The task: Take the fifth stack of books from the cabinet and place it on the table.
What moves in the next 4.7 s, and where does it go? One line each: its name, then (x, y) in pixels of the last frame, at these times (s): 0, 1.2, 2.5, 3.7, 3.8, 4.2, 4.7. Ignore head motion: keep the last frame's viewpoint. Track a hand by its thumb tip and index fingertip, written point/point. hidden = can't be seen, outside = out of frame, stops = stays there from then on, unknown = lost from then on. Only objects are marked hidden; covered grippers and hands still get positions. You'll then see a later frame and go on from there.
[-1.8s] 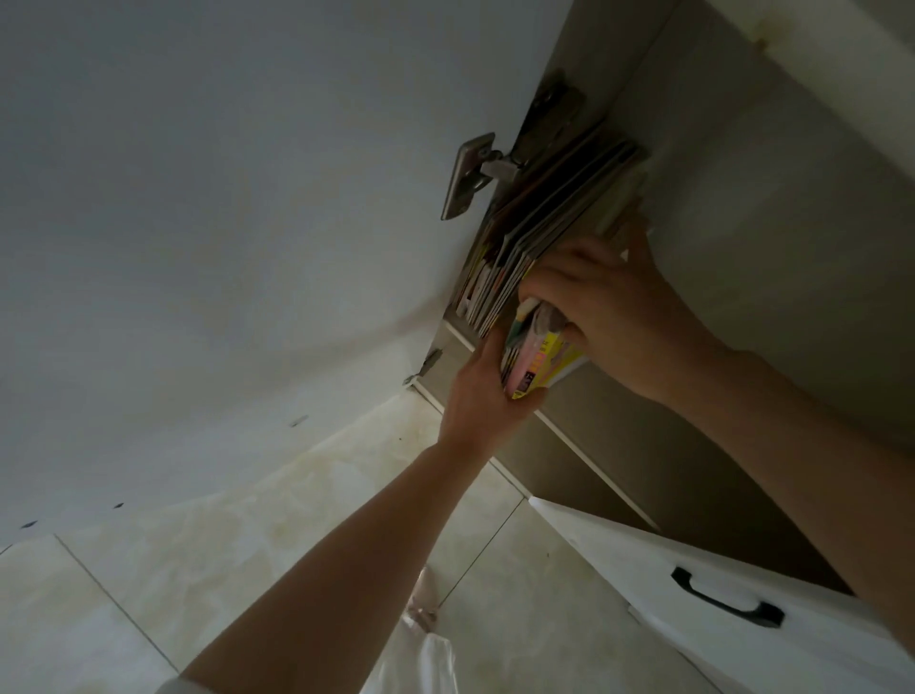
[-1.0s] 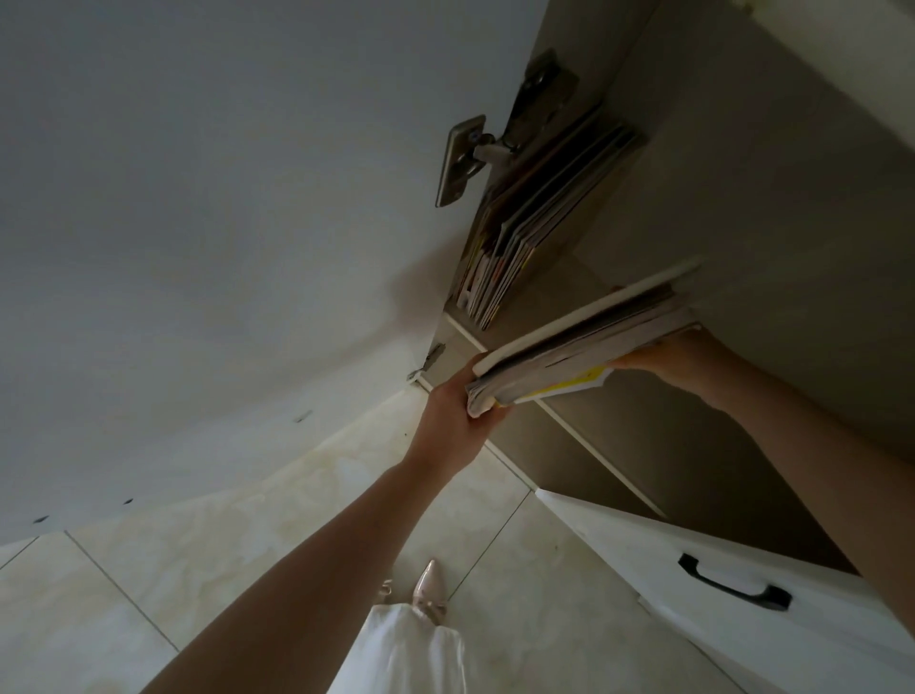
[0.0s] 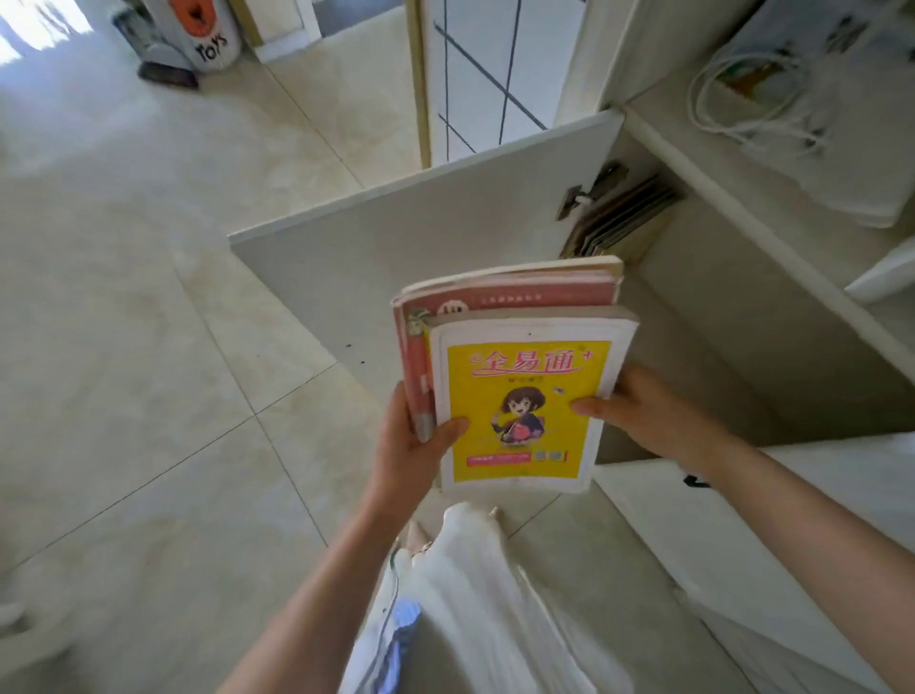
stack of books with yellow cover: (518, 386) outside hidden hidden hidden outside outside
left hand: (460, 428)/(441, 389) outside unknown
right hand: (565, 411)/(565, 366) outside outside outside outside outside outside

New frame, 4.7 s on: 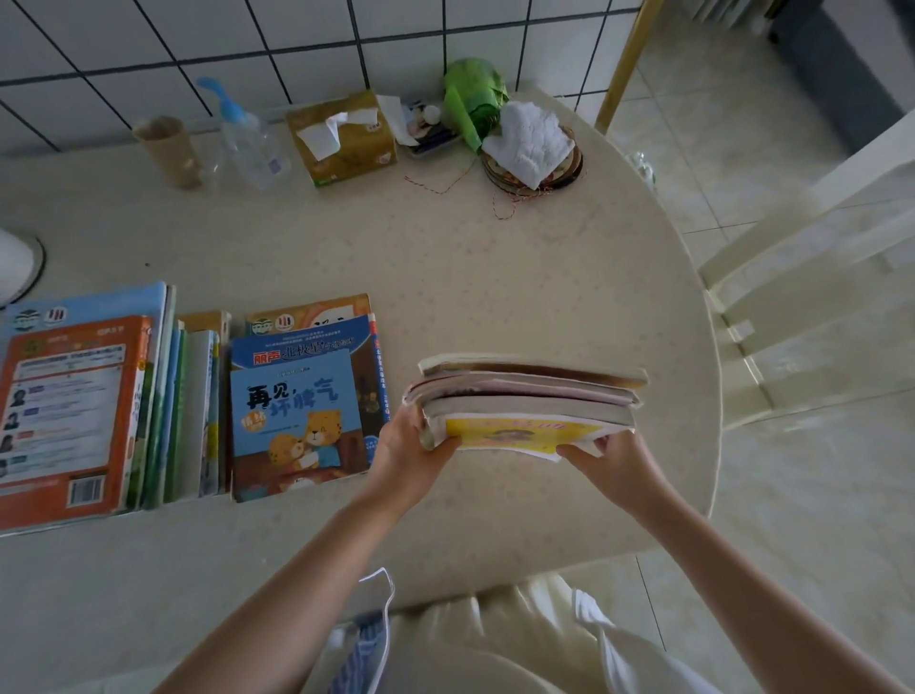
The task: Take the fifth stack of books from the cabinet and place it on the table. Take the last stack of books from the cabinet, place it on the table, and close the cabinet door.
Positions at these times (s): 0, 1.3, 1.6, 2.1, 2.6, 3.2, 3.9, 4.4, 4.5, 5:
stack of books with yellow cover: (523, 411) (291, 377) (290, 378) (286, 387) (265, 391) (293, 419) hidden hidden hidden hidden
left hand: (462, 433)/(451, 397) (234, 391)/(237, 391) (232, 405)/(233, 393) (237, 427)/(221, 403) (275, 405)/(272, 371) (486, 552)/(509, 538) outside outside outside unknown
right hand: (560, 451)/(572, 410) (347, 366)/(352, 361) (346, 368)/(346, 357) (343, 383)/(344, 362) (361, 423)/(367, 382) (539, 632)/(563, 583) outside outside unknown

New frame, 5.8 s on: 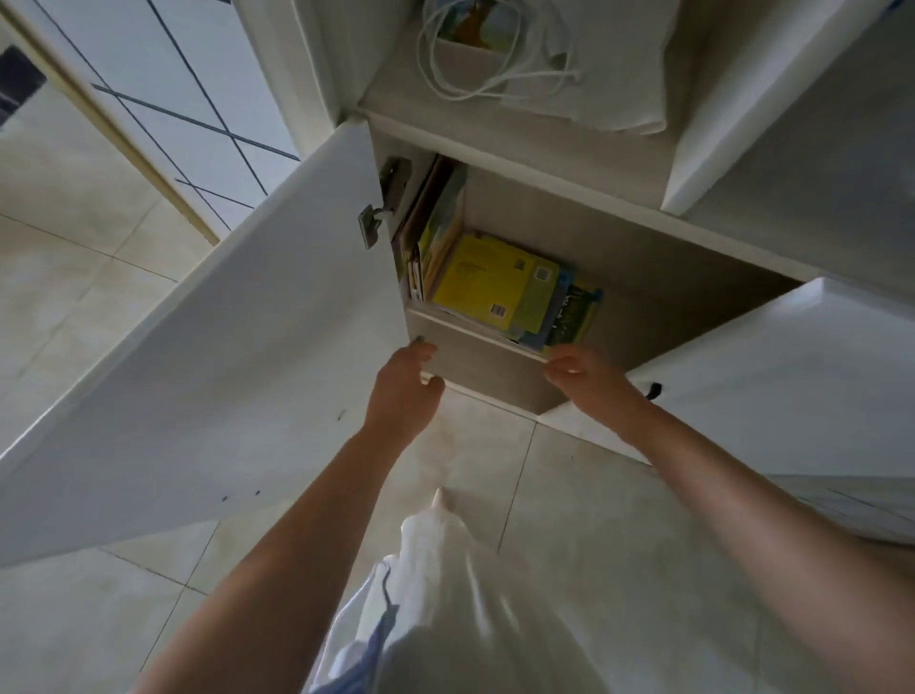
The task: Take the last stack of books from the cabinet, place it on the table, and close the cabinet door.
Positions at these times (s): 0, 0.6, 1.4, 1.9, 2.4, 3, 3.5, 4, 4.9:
stack of thin picture books: (489, 275) (489, 275) (484, 272) (474, 261) (448, 224) (427, 231) (438, 245) (455, 248) (475, 266)
left hand: (434, 378)/(437, 348) (471, 342)/(472, 308) (458, 337)/(468, 296) (453, 323)/(444, 298) (451, 296)/(418, 262) (439, 282)/(416, 265) (453, 301)/(429, 282) (449, 294)/(422, 278) (460, 328)/(443, 296)
right hand: (547, 368)/(547, 357) (567, 316)/(572, 327) (541, 308)/(547, 310) (530, 281)/(515, 286) (459, 231)/(461, 235) (441, 208)/(418, 172) (474, 234)/(441, 223) (470, 249)/(441, 230) (513, 280)/(527, 189)

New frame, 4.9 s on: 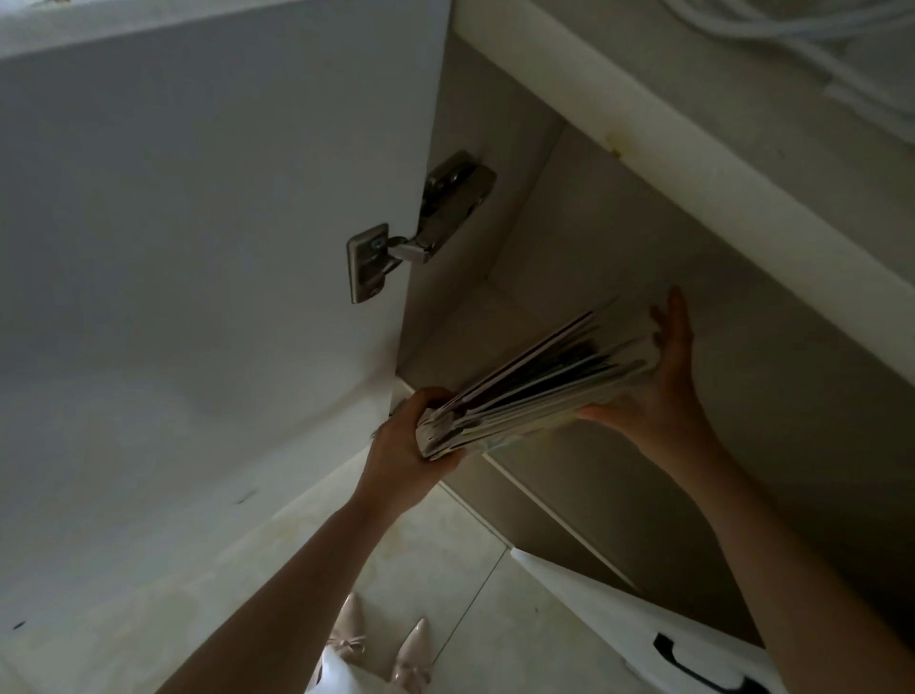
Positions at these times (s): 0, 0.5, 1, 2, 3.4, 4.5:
stack of thin picture books: (532, 389) (521, 386) (516, 412) outside hidden hidden
left hand: (464, 452)/(455, 395) (456, 452)/(453, 387) (426, 457)/(437, 397) outside unknown
right hand: (572, 413)/(652, 290) (569, 419)/(566, 340) (555, 459)/(564, 384) outside unknown

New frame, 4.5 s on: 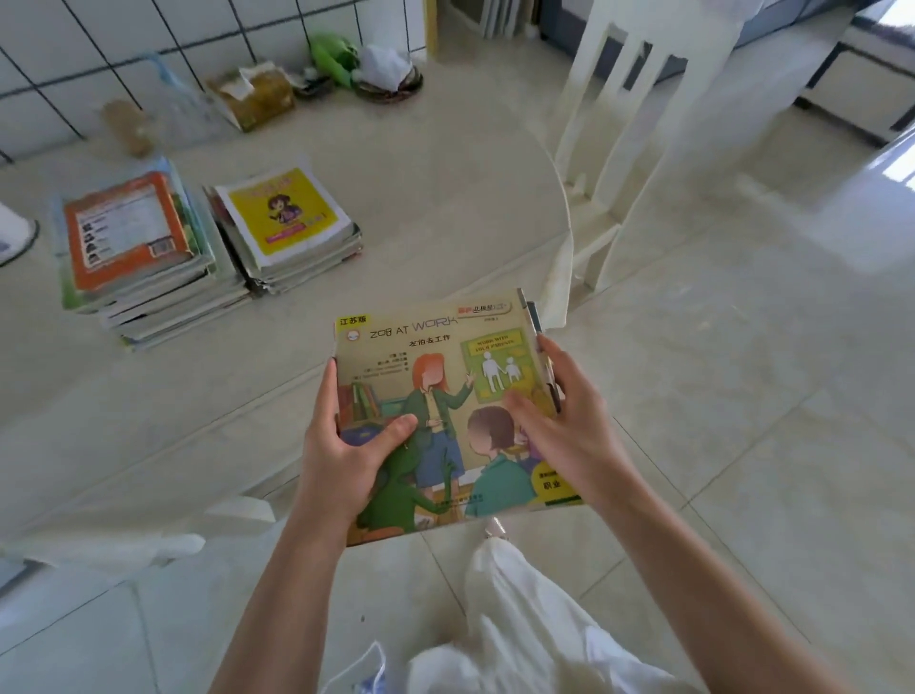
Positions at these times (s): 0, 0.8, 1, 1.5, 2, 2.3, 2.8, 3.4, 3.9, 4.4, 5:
stack of thin picture books: (446, 415) (358, 248) (343, 238) (327, 254) (343, 261) (341, 264) (292, 190) (290, 213) (293, 223) (289, 218) (273, 220)
left hand: (413, 419)/(334, 358) (317, 221)/(254, 211) (300, 214)/(236, 189) (303, 257)/(270, 233) (317, 254)/(276, 245) (309, 248)/(287, 253) (252, 175)/(214, 175) (244, 188)/(213, 179) (247, 203)/(213, 193) (259, 212)/(223, 195) (346, 188)/(342, 153)
right hand: (507, 396)/(529, 336) (376, 189)/(403, 152) (360, 193)/(373, 191) (372, 237)/(356, 199) (367, 230)/(360, 213) (379, 246)/(367, 220) (299, 129)/(307, 117) (305, 160)/(292, 144) (307, 177)/(294, 155) (312, 170)/(302, 153) (393, 199)/(399, 187)

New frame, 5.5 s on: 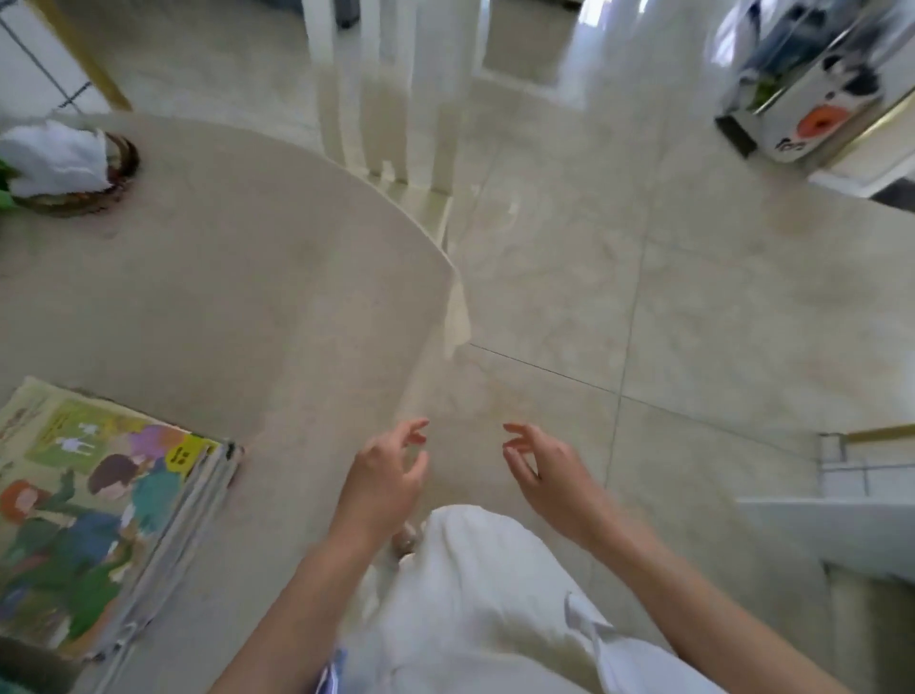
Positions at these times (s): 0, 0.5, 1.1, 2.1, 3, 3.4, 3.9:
white cabinet door with black handle: (836, 532) (836, 532) (836, 532) outside outside outside outside
left hand: (421, 453)/(426, 421) (734, 518)/(754, 497) outside outside outside outside outside
right hand: (506, 445)/(503, 422) (848, 571)/(836, 543) outside outside outside outside outside

